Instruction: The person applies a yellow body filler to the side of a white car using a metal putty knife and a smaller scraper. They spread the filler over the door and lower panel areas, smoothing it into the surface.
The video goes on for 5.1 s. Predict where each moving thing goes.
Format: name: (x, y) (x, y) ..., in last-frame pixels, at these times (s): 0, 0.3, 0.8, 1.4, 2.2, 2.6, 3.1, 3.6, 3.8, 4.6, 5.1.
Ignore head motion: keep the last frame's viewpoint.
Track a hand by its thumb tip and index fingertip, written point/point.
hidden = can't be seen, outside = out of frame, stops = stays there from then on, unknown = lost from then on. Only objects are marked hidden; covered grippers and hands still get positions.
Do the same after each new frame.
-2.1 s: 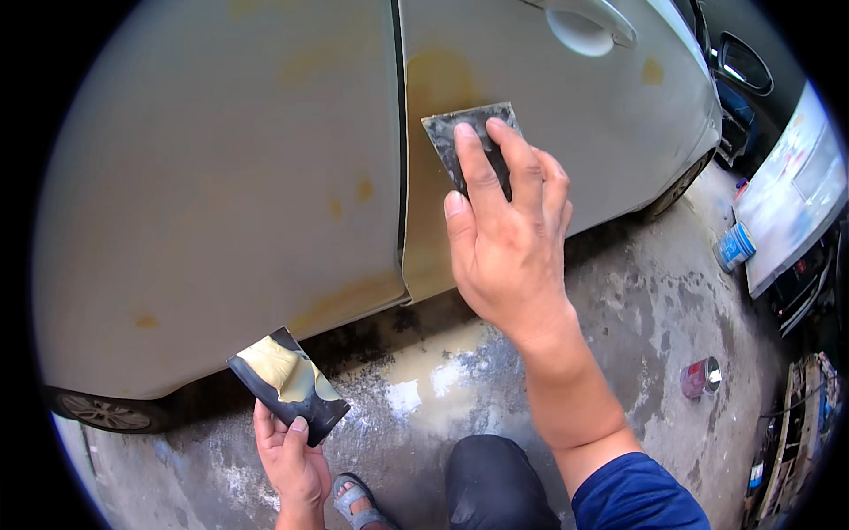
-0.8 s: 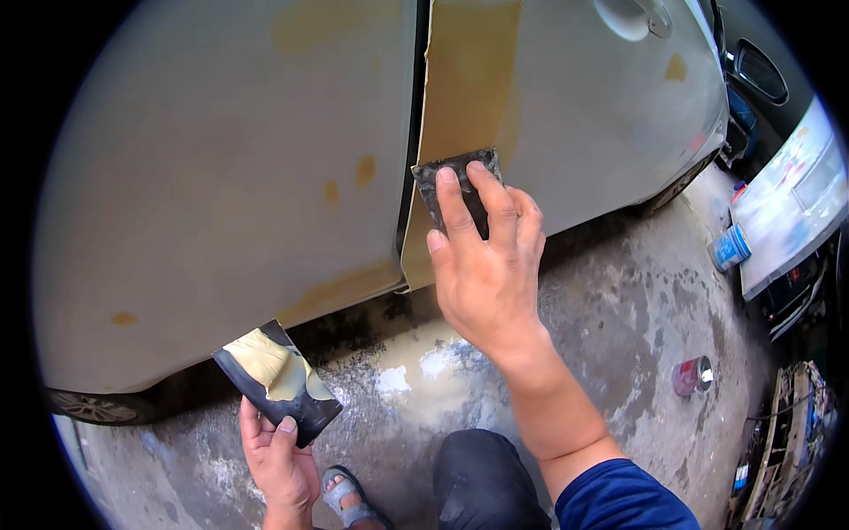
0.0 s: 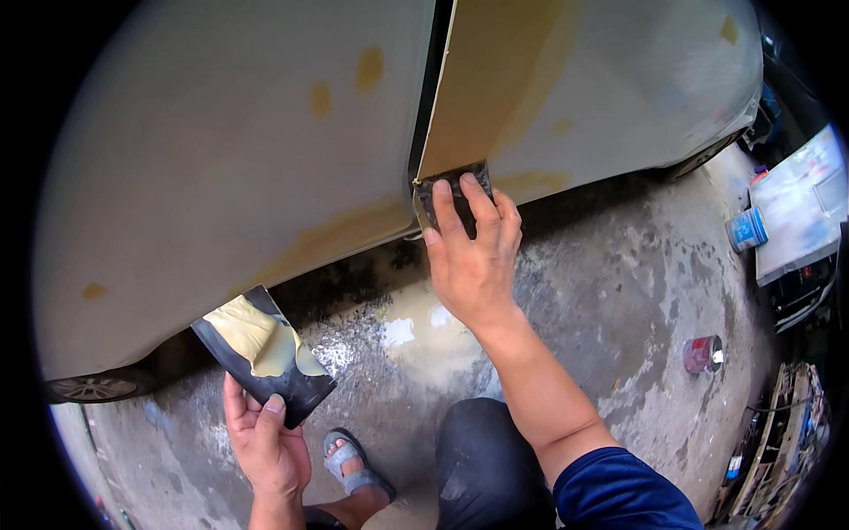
dark metal scraper blade: (455, 200) (451, 221) (453, 240) (416, 360) (651, 6) hidden (503, 75) (438, 209) (432, 230) (399, 391) (456, 189)
wide metal putty knife loaded with yellow filler: (264, 355) (263, 356) (264, 362) (316, 372) (290, 369) (290, 364) (288, 368) (281, 375) (282, 376) (318, 369) (289, 379)
left hand: (275, 401)/(241, 350) (272, 405)/(239, 354) (274, 410)/(239, 360) (314, 417)/(291, 359) (298, 421)/(264, 348) (296, 417)/(262, 347) (294, 422)/(260, 351) (288, 427)/(256, 361) (286, 427)/(253, 364) (322, 421)/(289, 357) (292, 430)/(260, 365)
right hand: (437, 236)/(438, 189) (437, 252)/(435, 211) (441, 269)/(438, 232) (433, 406)/(413, 361) (692, 86)/outside unknown

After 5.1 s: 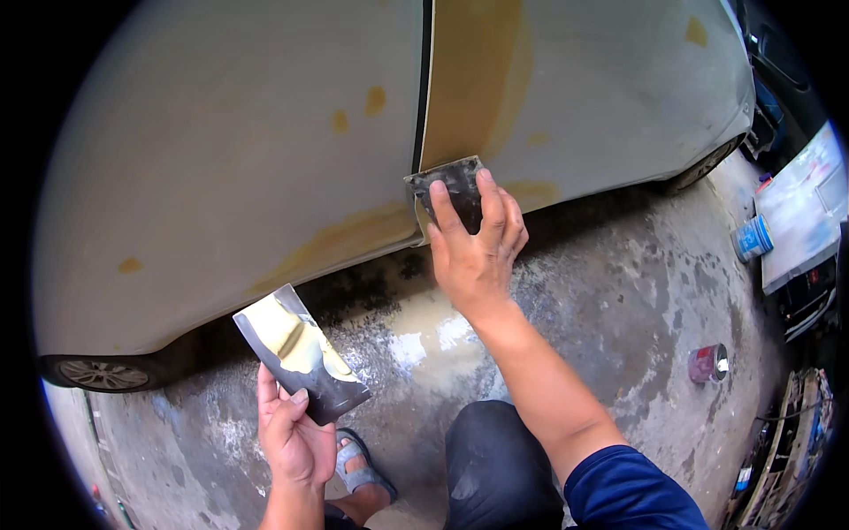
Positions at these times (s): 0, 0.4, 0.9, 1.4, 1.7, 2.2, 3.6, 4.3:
dark metal scraper blade: (450, 197) (450, 273) (460, 201) (452, 265) (401, 369) (440, 194) (387, 316) (359, 327)
wide metal putty knife loaded with yellow filler: (301, 354) (304, 354) (303, 343) (304, 346) (327, 348) (310, 347) (404, 395) (367, 395)
left hand: (300, 397)/(277, 342) (304, 395)/(283, 344) (303, 386)/(279, 332) (305, 388)/(282, 339) (323, 390)/(300, 336) (311, 391)/(288, 335) (378, 426)/(388, 372) (353, 430)/(357, 375)
right hand: (443, 228)/(434, 191) (441, 309)/(438, 270) (449, 247)/(445, 201) (445, 298)/(442, 260) (417, 410)/(394, 372) (456, 229)/(444, 190) (431, 319)/(384, 305) (424, 266)/(442, 273)

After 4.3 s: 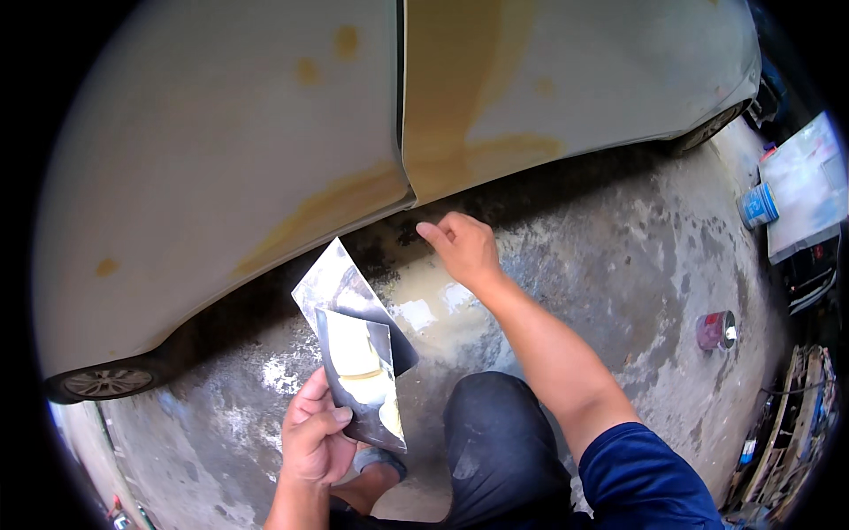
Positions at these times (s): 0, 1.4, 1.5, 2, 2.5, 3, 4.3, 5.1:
dark metal scraper blade: (348, 302) (395, 323) (395, 323) (387, 327) (392, 324) (468, 284) (506, 232) (400, 244)
wide metal putty knife loaded with yellow filler: (361, 378) (393, 394) (392, 394) (386, 396) (392, 396) (374, 351) (361, 332) (306, 296)
left hand: (348, 418)/(350, 356) (377, 425)/(387, 368) (377, 426)/(386, 369) (373, 428)/(379, 373) (377, 427)/(382, 369) (383, 397)/(358, 332) (338, 370)/(330, 307) (304, 345)/(283, 276)
right hand: (419, 230)/(440, 236) (406, 214)/(435, 231) (406, 212)/(435, 229) (414, 232)/(425, 213) (388, 269)/(393, 240) (491, 300)/(478, 269) (515, 282)/(508, 216) (423, 332)/(393, 272)

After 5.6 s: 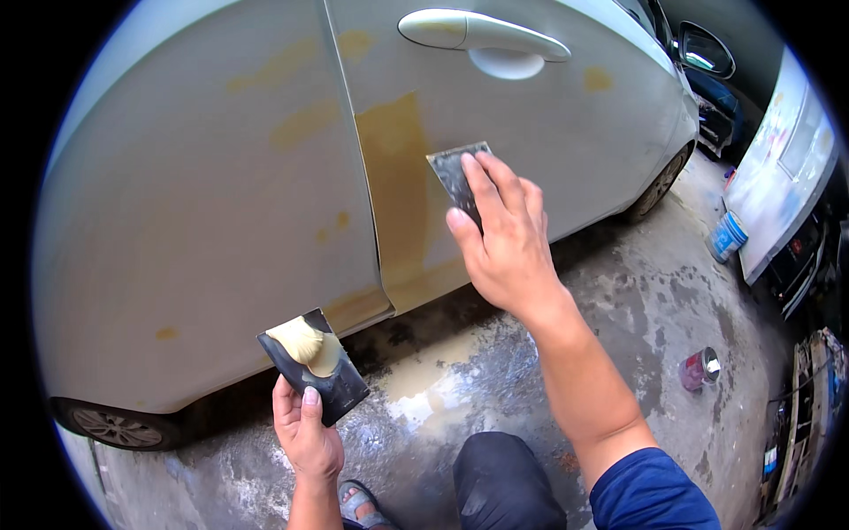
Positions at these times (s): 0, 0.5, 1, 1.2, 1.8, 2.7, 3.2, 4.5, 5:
dark metal scraper blade: (467, 183) (446, 162) (441, 179) (443, 200) (441, 256) (443, 295) (447, 312) (429, 175) (431, 260)
wide metal putty knife loaded with yellow filler: (313, 367) (319, 372) (320, 374) (322, 377) (316, 390) (323, 390) (337, 390) (325, 383) (323, 393)
left hand: (310, 391)/(296, 359) (316, 395)/(300, 366) (316, 398)/(300, 368) (316, 401)/(302, 372) (311, 412)/(297, 386) (319, 410)/(304, 385) (334, 410)/(318, 384) (319, 403)/(305, 376) (316, 412)/(303, 385)
right hand: (458, 221)/(467, 171) (437, 194)/(442, 148) (438, 216)/(435, 172) (437, 236)/(434, 192) (431, 282)/(431, 250) (434, 318)/(434, 290) (441, 337)/(443, 308) (425, 216)/(418, 166) (421, 286)/(418, 253)

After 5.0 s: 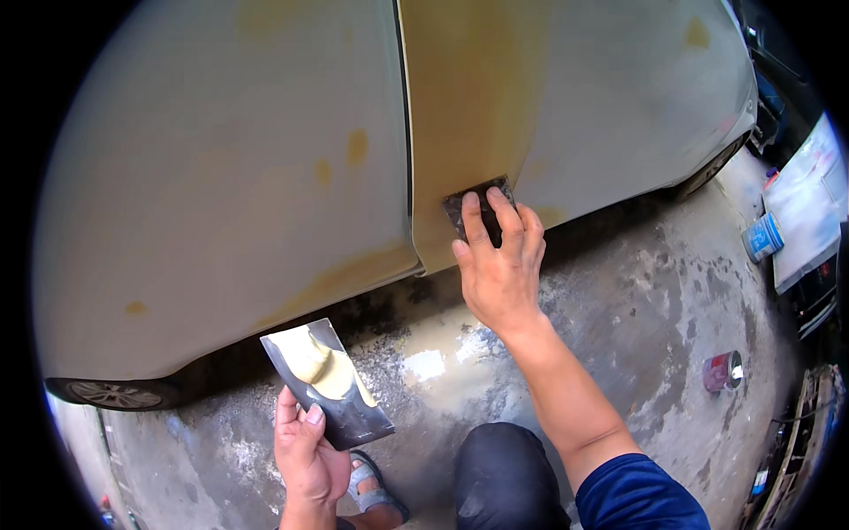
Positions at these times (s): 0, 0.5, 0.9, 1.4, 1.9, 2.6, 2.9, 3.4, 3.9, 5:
dark metal scraper blade: (483, 213) (470, 272) (431, 425) (515, 193) (468, 284) (520, 417) (500, 405) (503, 411) (510, 404) (546, 216)
wide metal putty knife loaded with yellow filler: (326, 384) (329, 390) (360, 389) (342, 396) (336, 402) (402, 397) (458, 410) (466, 386) (442, 417) (359, 387)
left hand: (316, 410)/(302, 370) (321, 417)/(304, 378) (348, 413)/(332, 376) (333, 422)/(315, 383) (328, 427)/(312, 389) (389, 416)/(386, 378) (442, 428)/(431, 384) (454, 442)/(454, 399) (422, 428)/(422, 386) (353, 413)/(333, 375)
right hand: (465, 245)/(467, 201) (458, 296)/(460, 263) (452, 444)/(426, 411) (496, 229)/(512, 186) (457, 311)/(461, 279) (541, 418)/(499, 403) (504, 388)/(489, 377) (513, 414)/(511, 378) (546, 426)/(522, 424) (532, 242)/(547, 202)

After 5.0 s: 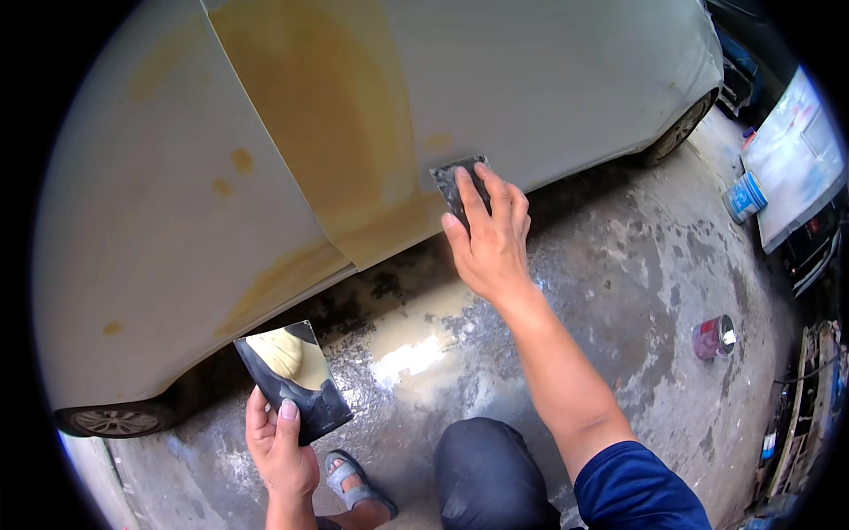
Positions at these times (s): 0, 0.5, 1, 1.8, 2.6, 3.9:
dark metal scraper blade: (464, 192) (450, 208) (450, 223) (394, 373) (438, 192) (448, 260)
wide metal putty knife loaded with yellow filler: (293, 380) (291, 386) (290, 392) (315, 391) (291, 399) (310, 399)
right hand: (455, 222)/(461, 178) (441, 237)/(440, 200) (441, 251)/(437, 220) (407, 405)/(389, 378) (433, 225)/(428, 186) (442, 288)/(445, 255)

